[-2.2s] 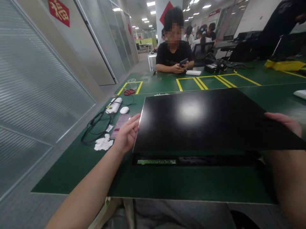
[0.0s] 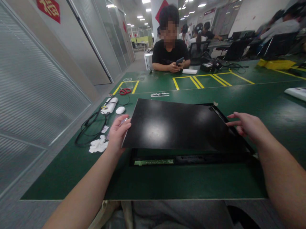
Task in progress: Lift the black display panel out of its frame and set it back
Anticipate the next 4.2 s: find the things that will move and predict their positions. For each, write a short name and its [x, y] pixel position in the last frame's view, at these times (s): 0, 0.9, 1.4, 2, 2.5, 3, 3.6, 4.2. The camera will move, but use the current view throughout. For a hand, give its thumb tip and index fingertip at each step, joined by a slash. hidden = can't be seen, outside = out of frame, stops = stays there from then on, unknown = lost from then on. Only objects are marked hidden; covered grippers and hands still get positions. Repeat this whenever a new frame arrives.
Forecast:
left hand: [132, 124]/[126, 117] [134, 125]/[128, 118] [138, 126]/[131, 119] [138, 127]/[132, 120] [138, 128]/[132, 120] [139, 128]/[133, 120] [138, 129]/[133, 121] [140, 131]/[135, 120]
right hand: [233, 114]/[229, 118] [231, 116]/[229, 118] [230, 117]/[229, 119] [229, 120]/[228, 121] stops

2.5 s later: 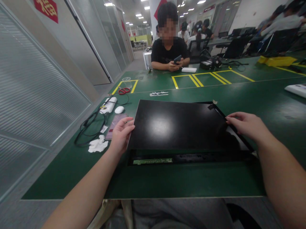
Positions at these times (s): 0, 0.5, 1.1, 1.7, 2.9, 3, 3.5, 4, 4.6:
left hand: [137, 127]/[131, 120] [137, 127]/[132, 120] [137, 128]/[132, 120] [139, 130]/[134, 119] [142, 133]/[139, 124] [142, 133]/[140, 124] [141, 132]/[140, 121] [142, 130]/[140, 121] [142, 132]/[141, 125]

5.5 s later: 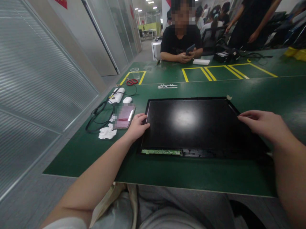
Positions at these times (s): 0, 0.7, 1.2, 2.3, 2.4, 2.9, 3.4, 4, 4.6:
left hand: [148, 125]/[150, 117] [149, 125]/[150, 117] [156, 131]/[156, 120] [156, 145]/[166, 135] [155, 145]/[166, 136] [152, 145]/[166, 137] [152, 145]/[167, 138] [149, 127]/[149, 116] [145, 122]/[149, 111]

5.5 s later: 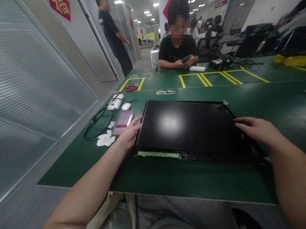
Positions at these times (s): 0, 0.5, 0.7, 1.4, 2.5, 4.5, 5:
black display panel: [188, 125] [189, 125] [188, 125] [188, 127] [195, 117] [274, 107] [271, 106]
left hand: [147, 125]/[142, 117] [149, 122]/[148, 118] [146, 123]/[149, 119] [154, 129]/[149, 126] [139, 120]/[138, 118] [153, 131]/[155, 130] [154, 132]/[157, 132]
right hand: [236, 123]/[233, 123] [235, 123]/[233, 123] [235, 123]/[232, 123] [232, 124]/[230, 123] [254, 112]/[246, 109] [287, 115]/[282, 106] unknown

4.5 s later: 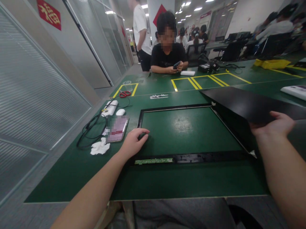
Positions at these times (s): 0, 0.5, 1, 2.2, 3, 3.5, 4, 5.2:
black display panel: [256, 106] [253, 105] [251, 105] [225, 102] [174, 121] [176, 124] [177, 125] [178, 126]
left hand: [148, 135]/[150, 134] [149, 137]/[152, 136] [149, 137]/[152, 137] [136, 124]/[134, 119] [128, 124]/[130, 118] [129, 125]/[130, 119] [134, 126]/[133, 121] [136, 128]/[135, 122]

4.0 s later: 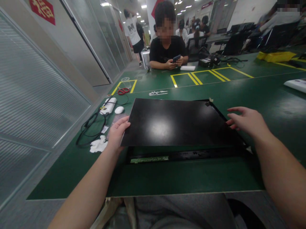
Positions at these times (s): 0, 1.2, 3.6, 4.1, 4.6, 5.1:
right hand: [227, 117]/[226, 112] [238, 109]/[233, 104] unknown

